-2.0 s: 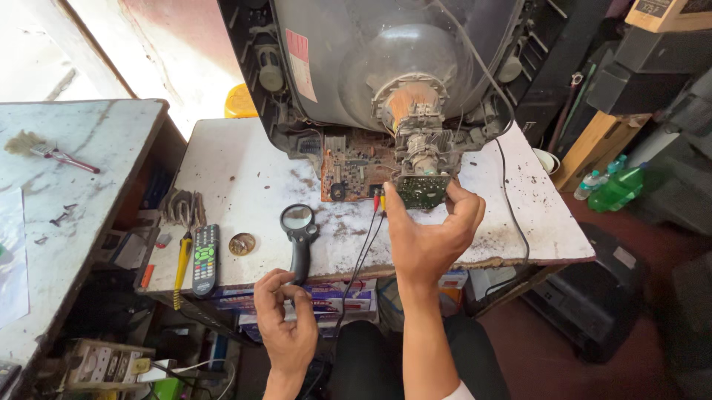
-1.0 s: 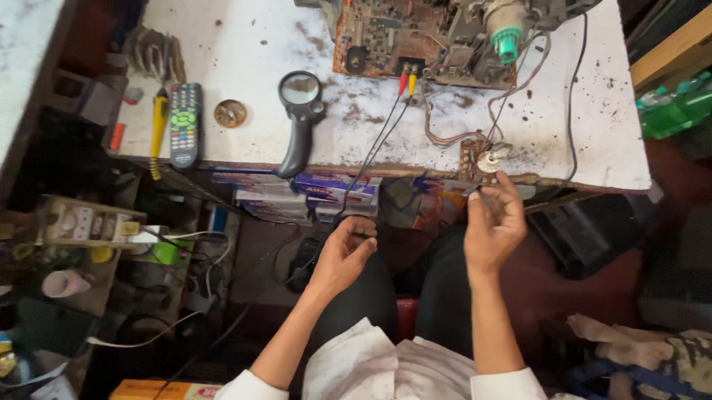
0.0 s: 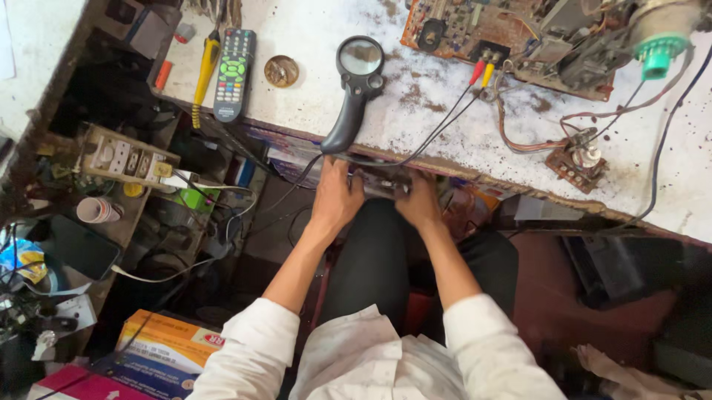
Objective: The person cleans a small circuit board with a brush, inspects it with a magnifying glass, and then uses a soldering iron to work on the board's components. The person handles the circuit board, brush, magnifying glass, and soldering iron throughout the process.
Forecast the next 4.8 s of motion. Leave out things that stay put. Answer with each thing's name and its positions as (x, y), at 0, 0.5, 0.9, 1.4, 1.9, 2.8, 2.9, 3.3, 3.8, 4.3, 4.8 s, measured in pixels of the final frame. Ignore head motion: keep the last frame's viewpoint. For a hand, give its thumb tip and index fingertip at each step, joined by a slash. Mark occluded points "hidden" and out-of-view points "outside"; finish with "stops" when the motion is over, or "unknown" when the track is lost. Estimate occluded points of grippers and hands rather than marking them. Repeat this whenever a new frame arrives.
small circuit board with white socket: (576, 164) (576, 164) (576, 164) (576, 164) (576, 164) (571, 169) (565, 174) (535, 184) (526, 172) (520, 172) (520, 175)
orange toothbrush: hidden (397, 178) (442, 198) (571, 255) (614, 250) (611, 180) (606, 188) (579, 231) (593, 201) (583, 200) (567, 165)
wooden tool drawer: (378, 181) (390, 177) (401, 192) (395, 177) hidden hidden hidden hidden hidden hidden hidden
left hand: (357, 173)/(351, 154) (365, 201)/(368, 179) (392, 213)/(378, 182) (382, 160)/(371, 145) (384, 152)/(369, 134) (486, 261)/(474, 240) (518, 240)/(516, 225) (491, 146)/(555, 148) (502, 126)/(547, 150) (495, 123)/(533, 146) (504, 122)/(540, 146)
right hand: (399, 183)/(403, 163) (411, 187)/(411, 172) (446, 213)/(448, 206) (571, 264)/(570, 255) (616, 265)/(621, 259) (566, 189)/(612, 169) (558, 193)/(604, 179) (546, 220)/(582, 202) (600, 219)/(607, 207) (588, 204)/(593, 201) (577, 180)/(582, 179)

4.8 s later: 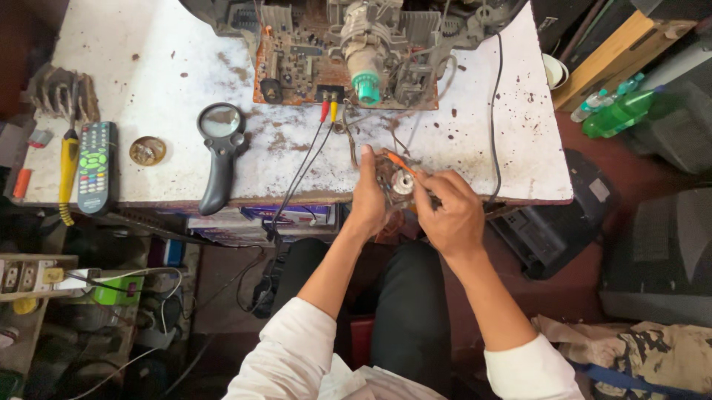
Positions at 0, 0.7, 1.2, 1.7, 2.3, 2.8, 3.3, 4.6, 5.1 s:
orange toothbrush: (409, 170) (438, 177) (458, 172) (461, 177) (444, 192) (432, 209) (442, 193) (437, 210) (425, 225)
left hand: (364, 146)/(401, 157) (368, 148)/(410, 164) (369, 147)/(408, 160) (366, 147)/(406, 155) (366, 146)/(409, 153) (369, 156)/(411, 164) (374, 163)/(415, 168) (360, 165)/(386, 162) (361, 164)/(391, 161)
right hand: (421, 179)/(424, 178) (449, 185)/(453, 181) (469, 175)/(469, 178) (469, 180)/(473, 186) (445, 200)/(447, 197) (444, 214)/(450, 214) (449, 204)/(452, 207) (447, 218)/(452, 218) (446, 227)/(452, 233)

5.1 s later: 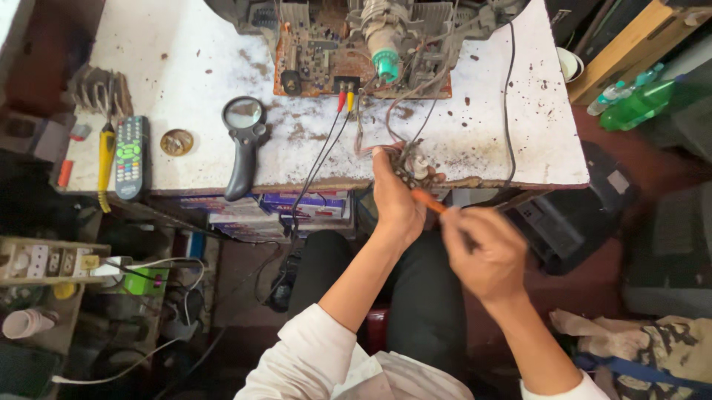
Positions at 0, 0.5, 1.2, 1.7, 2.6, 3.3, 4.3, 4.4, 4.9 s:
small circuit board with white socket: (413, 172) (418, 167) (418, 169) (426, 177) (417, 181) (422, 177) (421, 186) (421, 188) (416, 172)
orange toothbrush: (438, 207) (442, 224) (449, 223) (458, 209) (506, 188) (432, 207) (435, 169) (430, 175) (468, 163)
left hand: (375, 151)/(406, 148) (383, 138)/(418, 132) (385, 142)/(418, 136) (391, 148)/(427, 147) (379, 145)/(421, 147) (374, 150)/(421, 144) (367, 144)/(433, 156) (364, 142)/(434, 154) (371, 152)/(421, 146)
right hand: (459, 208)/(465, 214) (446, 232)/(450, 223) (447, 231)/(452, 223) (481, 214)/(485, 214) (505, 199)/(502, 197) (445, 219)/(449, 207) (450, 181)/(451, 174) (449, 181)/(451, 173) (483, 177)/(484, 170)

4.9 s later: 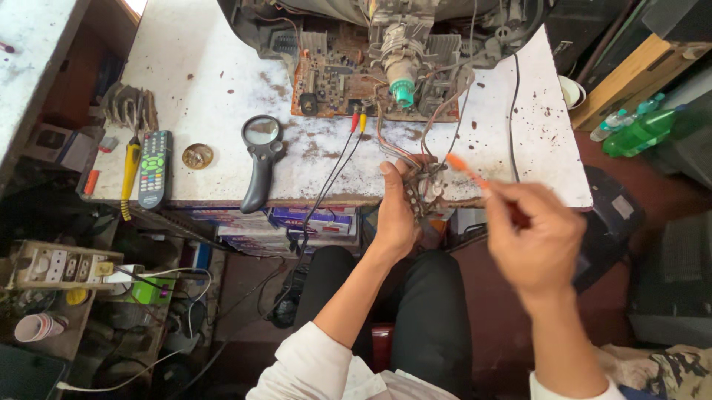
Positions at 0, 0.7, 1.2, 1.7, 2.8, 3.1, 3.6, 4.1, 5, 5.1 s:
small circuit board with white socket: (425, 187) (423, 190) (419, 185) (419, 185) (417, 194) (420, 194) (409, 186) stops
orange toothbrush: (476, 179) (475, 202) (471, 182) (438, 190) (484, 200) (493, 184) (466, 173) (431, 199) (480, 174) (482, 172)
left hand: (382, 166)/(431, 162) (394, 171)/(426, 156) (382, 167)/(424, 150) (392, 185)/(418, 147) (371, 170)/(414, 151) (378, 169)/(416, 164) (382, 166)/(408, 157) (386, 163)/(407, 151) (370, 160)/(404, 154) (367, 160)/(409, 152)
right hand: (491, 192)/(492, 185) (487, 207)/(491, 207) (484, 191)/(489, 188) (445, 202)/(449, 195) (497, 216)/(500, 211) (498, 195)/(500, 183) (475, 194)/(473, 183) (449, 214)/(449, 202) (491, 185)/(490, 173) (491, 183)/(492, 173)

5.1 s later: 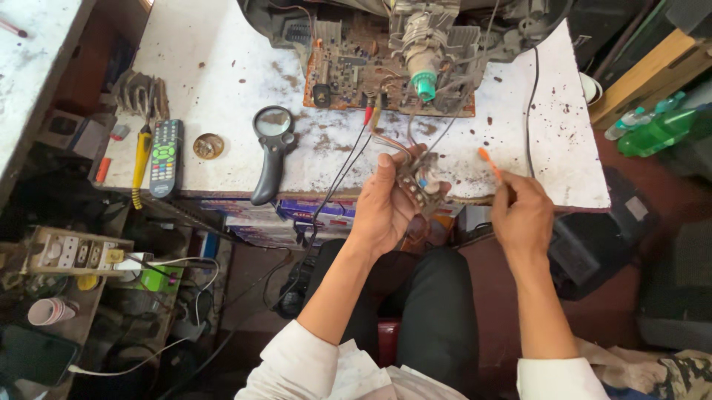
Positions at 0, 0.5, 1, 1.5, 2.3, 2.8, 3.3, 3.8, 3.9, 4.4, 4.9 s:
small circuit board with white socket: (421, 184) (433, 189) (430, 186) (417, 183) (417, 189) (419, 179) (418, 175) (420, 172) (422, 174) (438, 166) (416, 151)
orange toothbrush: (495, 170) (519, 167) (511, 153) (446, 202) (470, 186) (435, 190) (532, 187) (504, 179) (521, 164) (507, 139) (507, 139)
left hand: (379, 155)/(422, 148) (381, 139)/(454, 139) (382, 137)/(458, 140) (379, 136)/(438, 139) (383, 142)/(439, 148) (382, 135)/(443, 141) (378, 129)/(443, 132) (376, 134)/(429, 126) (375, 138)/(425, 127) (398, 159)/(429, 150) (419, 185)/(401, 126)
right hand: (505, 181)/(505, 171) (523, 180)/(525, 169) (512, 169)/(515, 157) (469, 205)/(471, 196) (488, 190)/(481, 189) (447, 203)/(452, 194) (538, 203)/(539, 201) (510, 190)/(512, 179) (517, 170)/(521, 157) (457, 166)/(454, 152) (432, 118)/(438, 139)

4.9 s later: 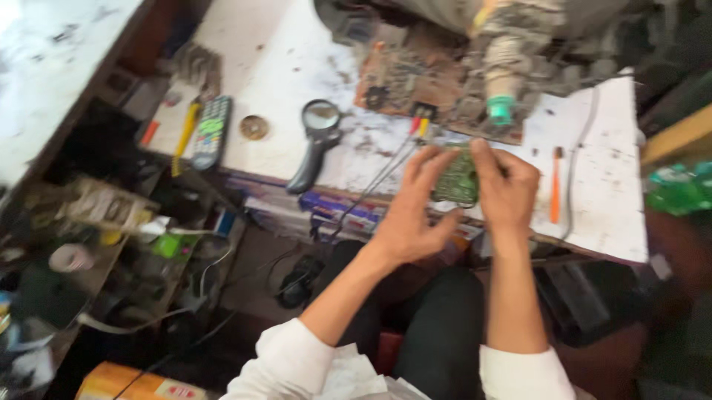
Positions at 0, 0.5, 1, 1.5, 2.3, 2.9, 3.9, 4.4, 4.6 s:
small circuit board with white socket: (456, 178) (466, 181) (481, 195) (484, 202) stops
black magnifying glass: (318, 142) (318, 142) (312, 142) (434, 229) (493, 253) (480, 256) (481, 261) stops
left hand: (454, 214)/(449, 154) (448, 222)/(445, 162) (323, 160)/(300, 155) (430, 257)/(432, 222) (481, 283)/(486, 254) (468, 284)/(473, 244) (469, 291)/(474, 260) (470, 290)/(477, 253) (471, 291)/(477, 253)
right hand: (479, 148)/(479, 168) (476, 189)/(479, 168) (493, 202)/(501, 179) (491, 208)/(497, 187) (501, 209)/(500, 203) (496, 205)/(498, 187) (502, 209)/(503, 191) (504, 206)/(503, 189) (502, 203)/(496, 191)

